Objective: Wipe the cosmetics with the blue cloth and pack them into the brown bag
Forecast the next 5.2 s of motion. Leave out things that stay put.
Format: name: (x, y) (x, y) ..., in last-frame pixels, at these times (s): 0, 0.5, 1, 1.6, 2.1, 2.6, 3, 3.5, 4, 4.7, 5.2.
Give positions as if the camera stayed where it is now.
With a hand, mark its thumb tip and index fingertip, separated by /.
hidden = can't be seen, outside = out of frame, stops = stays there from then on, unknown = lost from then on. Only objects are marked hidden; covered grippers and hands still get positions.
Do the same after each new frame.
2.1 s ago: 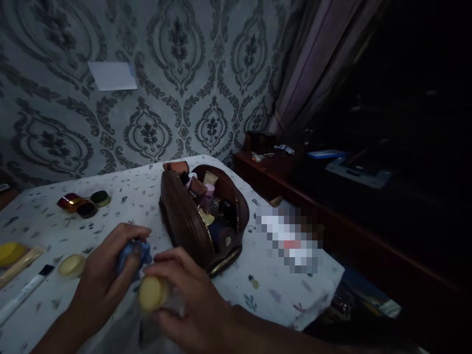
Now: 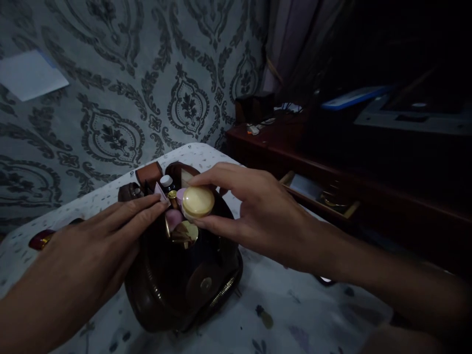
small jar with pale yellow lid: (198, 202) (181, 217) (164, 247) (170, 241) (174, 258) (170, 247) (167, 240) (165, 238) (138, 256) hidden hidden
blue cloth: hidden hidden hidden hidden hidden hidden hidden hidden (137, 295) (79, 311) (33, 323)
left hand: (139, 238)/(169, 204) (138, 237)/(164, 204) (110, 274)/(142, 248) (110, 280)/(138, 248) (110, 280)/(136, 250) (113, 279)/(138, 249) (112, 278)/(138, 248) (107, 283)/(132, 252) (129, 308)/(139, 287) (42, 304)/(57, 293) (42, 315)/(56, 304)
right hand: (193, 213)/(187, 197) (184, 224)/(175, 220) (174, 251)/(172, 258) (180, 247)/(181, 250) (185, 253)/(181, 257) unknown

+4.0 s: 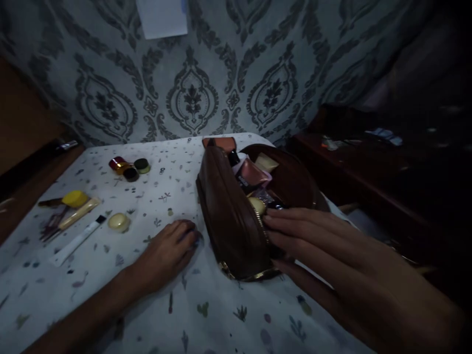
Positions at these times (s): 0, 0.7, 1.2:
blue cloth: (196, 237) (152, 227) (120, 220)
left hand: (189, 243)/(198, 232) (124, 210)/(130, 207) (129, 217)/(133, 215)
right hand: (274, 246)/(251, 236) (154, 292)/(136, 302) (130, 250)/(139, 235)

